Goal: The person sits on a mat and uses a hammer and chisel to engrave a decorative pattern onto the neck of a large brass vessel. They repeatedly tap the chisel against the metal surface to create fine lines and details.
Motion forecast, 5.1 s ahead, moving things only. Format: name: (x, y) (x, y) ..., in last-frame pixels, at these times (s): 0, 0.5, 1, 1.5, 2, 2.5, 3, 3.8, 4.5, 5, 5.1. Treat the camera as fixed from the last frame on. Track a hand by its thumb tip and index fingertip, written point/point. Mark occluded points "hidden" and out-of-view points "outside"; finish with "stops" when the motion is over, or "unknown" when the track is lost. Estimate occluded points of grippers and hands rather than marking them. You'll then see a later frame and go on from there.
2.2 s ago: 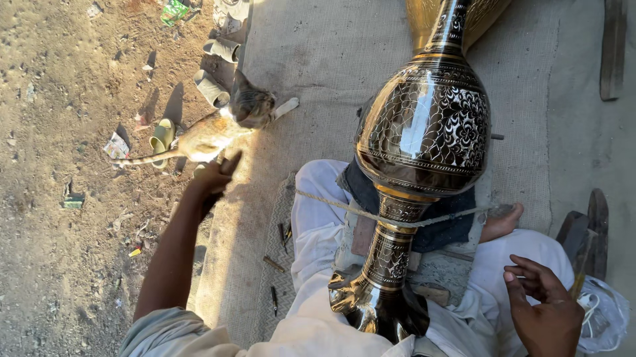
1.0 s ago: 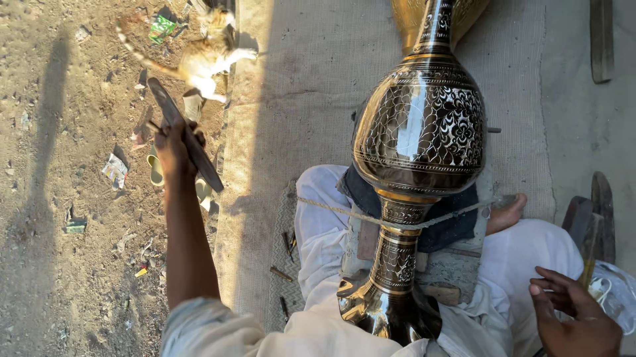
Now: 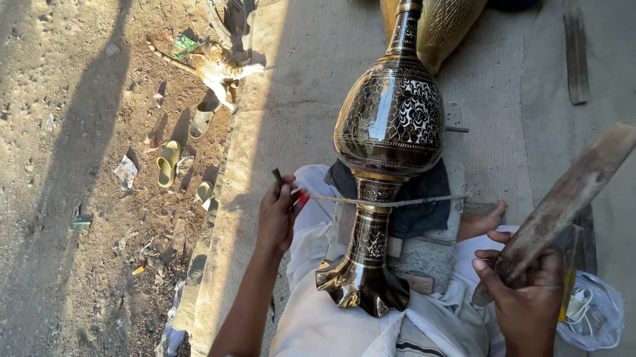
wooden mallet stick: (556, 210) (548, 216) (479, 229) (453, 210) (447, 214) (493, 174) (467, 164) (415, 208) (541, 140) (431, 201) (428, 211)
small metal chisel: (279, 181) (328, 184) (362, 207) (389, 227) (386, 225) (385, 221) stops
left hand: (284, 186)/(292, 179) (333, 197)/(331, 174) (370, 230)/(366, 197) (376, 238)/(393, 215) (379, 241)/(386, 217) (379, 237)/(386, 213) (372, 235)/(387, 209) (369, 232)/(387, 212) (367, 232)/(384, 207) (364, 236)/(383, 209) (368, 231)/(382, 212)
right hand: (480, 261)/(518, 240) (467, 255)/(502, 230) (444, 264)/(457, 244) (470, 234)/(479, 210) (487, 233)/(472, 201) (469, 222)/(473, 192) (460, 213)/(463, 188) (456, 209)/(449, 191) (449, 199)/(457, 200) (457, 222)/(453, 200) (478, 228)/(464, 199)

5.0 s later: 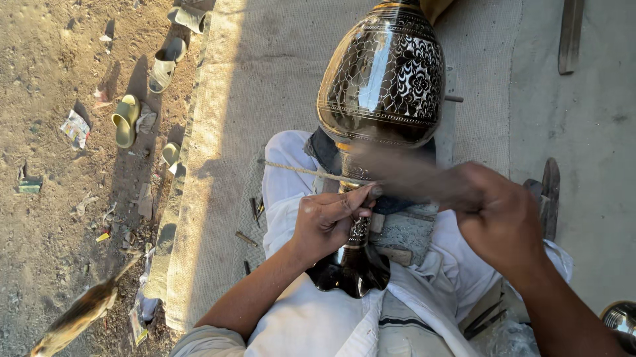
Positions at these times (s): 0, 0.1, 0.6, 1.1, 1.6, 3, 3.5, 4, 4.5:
wooden mallet stick: (422, 178) (418, 188) (457, 174) (460, 160) (442, 171) (552, 146) (504, 130) (442, 207) (506, 201)
small metal chisel: (374, 194) (374, 195) (375, 197) (381, 196) (382, 193) (382, 188) (381, 188) (319, 166) (386, 216)
left hand: (349, 213)/(371, 186) (353, 208)/(371, 190) (351, 211)/(374, 188) (355, 210)/(382, 185) (355, 211)/(379, 183) (354, 209)/(378, 179) (352, 209)/(380, 179) (327, 187)/(323, 156) (348, 222)/(393, 211)
right hand: (448, 201)/(447, 178) (468, 207)/(458, 176) (478, 204)/(476, 172) (479, 194)/(479, 161) (455, 199)/(458, 174) (445, 179)/(462, 158) (443, 184)/(448, 165) (460, 219)/(470, 203) (445, 237)/(469, 217)

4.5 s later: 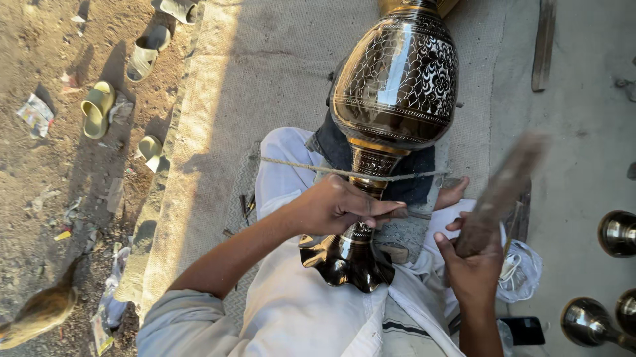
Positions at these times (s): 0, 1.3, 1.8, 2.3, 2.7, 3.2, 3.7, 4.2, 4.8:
black engraved brass vase: (390, 103) (390, 103) (390, 103) (390, 103) (390, 103) (390, 103) (388, 116) stops
wooden mallet stick: (497, 203) (554, 241) (533, 228) (466, 230) (443, 242) (384, 258) (345, 288) (367, 272) (441, 176)
small metal chisel: (391, 213) (397, 217) (399, 218) (397, 218) (387, 225) (297, 198) (291, 197) (302, 199) (374, 204)
left hand: (351, 219)/(400, 208) (378, 230)/(410, 212) (379, 232)/(411, 214) (380, 232)/(408, 213) (356, 223)/(394, 223) (307, 211)/(299, 181) (303, 210)/(294, 181) (309, 212)/(300, 180) (354, 215)/(380, 192)
right hand: (439, 237)/(462, 218) (460, 252)/(475, 237) (456, 244)/(480, 229) (464, 254)/(476, 238) (458, 262)/(465, 255) (380, 311)/(380, 259) (389, 294)/(372, 263) (380, 284)/(374, 253) (448, 212)/(466, 186)

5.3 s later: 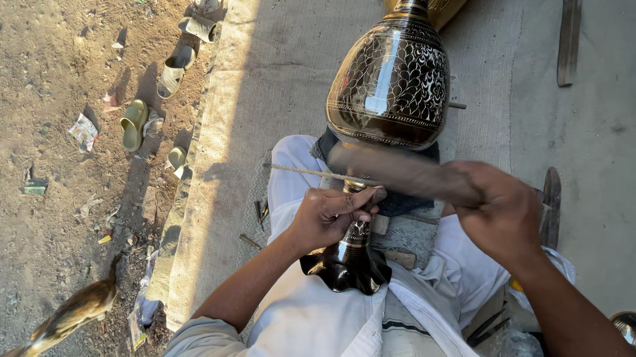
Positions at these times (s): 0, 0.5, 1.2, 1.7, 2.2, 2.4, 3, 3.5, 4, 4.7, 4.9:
wooden mallet stick: (415, 177) (442, 160) (425, 210) (437, 207) (555, 204) (518, 220) (491, 222) (549, 225) (531, 219) (463, 197) (552, 205)
small metal chisel: (376, 198) (375, 199) (378, 203) (380, 205) (388, 213) (394, 216) (390, 216) (390, 217) (392, 217) (383, 201) (386, 199)
left hand: (354, 212)/(377, 192) (356, 213)/(378, 191) (352, 210)/(381, 199) (357, 216)/(383, 199) (356, 219)/(395, 209) (360, 218)/(387, 219) (373, 230)/(387, 220) (373, 231)/(402, 214) (373, 233)/(403, 212) (368, 219)/(389, 195) (370, 217)/(394, 191)
right hand: (441, 197)/(437, 176) (443, 203)/(445, 176) (470, 228)/(471, 201) (493, 241)/(484, 204) (475, 235)/(494, 208) (471, 241)/(483, 225) (456, 238)/(474, 224) (453, 238)/(470, 224) (456, 240)/(475, 228) (470, 227)/(478, 217) (467, 219)/(493, 192)

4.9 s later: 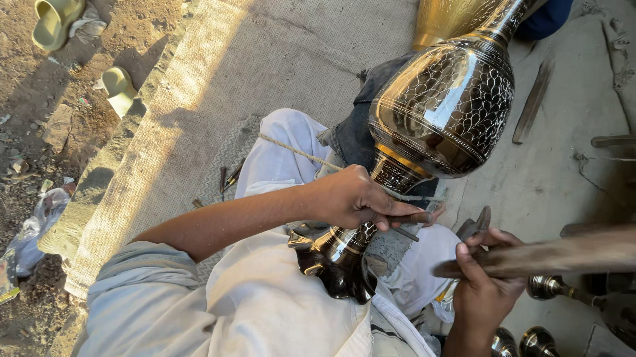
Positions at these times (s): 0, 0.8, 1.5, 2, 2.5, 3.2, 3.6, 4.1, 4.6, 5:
wooden mallet stick: (537, 258) (470, 233) (554, 259) (545, 277) (555, 268) (555, 258) (509, 233) (556, 255) (460, 231) (492, 214)
small metal chisel: (410, 217) (409, 220) (409, 222) (411, 222) (411, 221) (413, 218) (414, 216) (413, 218) (388, 181) (386, 210)
left hand: (384, 229)/(425, 214) (386, 235)/(415, 220) (386, 235)/(424, 218) (387, 233)/(427, 218) (387, 229)/(427, 217) (388, 229)/(425, 215) (389, 229)/(428, 211) (389, 228)/(427, 216) (383, 203)/(401, 180) (360, 214)/(400, 203)
right hand: (458, 248)/(488, 231) (460, 252)/(474, 241) (454, 255)/(475, 244) (455, 248)/(483, 242) (465, 244)/(492, 236) (458, 252)/(475, 241) (453, 242)/(475, 234) (454, 247)/(471, 239) (432, 253)/(446, 245) (436, 239)/(465, 228)

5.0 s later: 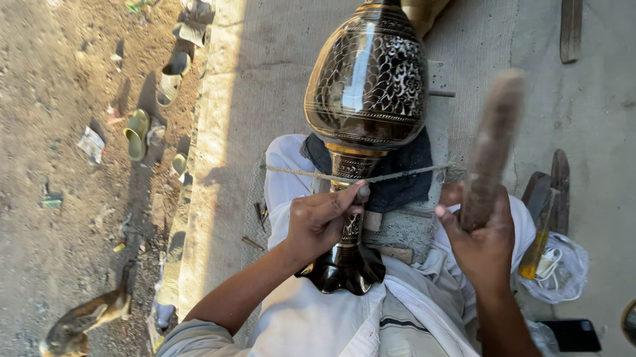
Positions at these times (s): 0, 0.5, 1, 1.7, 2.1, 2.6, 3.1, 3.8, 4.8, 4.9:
wooden mallet stick: (490, 159) (418, 186) (423, 184) (435, 177) (426, 190) (421, 188) (430, 183) (448, 180) (407, 176) (402, 188)
right hand: (437, 207)/(466, 185) (462, 195)/(455, 153) (478, 194)/(466, 163) (465, 204)/(462, 170) (481, 213)/(470, 177) (477, 213)/(467, 173) (481, 202)/(467, 169) (475, 195)/(460, 159) (457, 201)/(441, 161) (452, 199)/(440, 157)

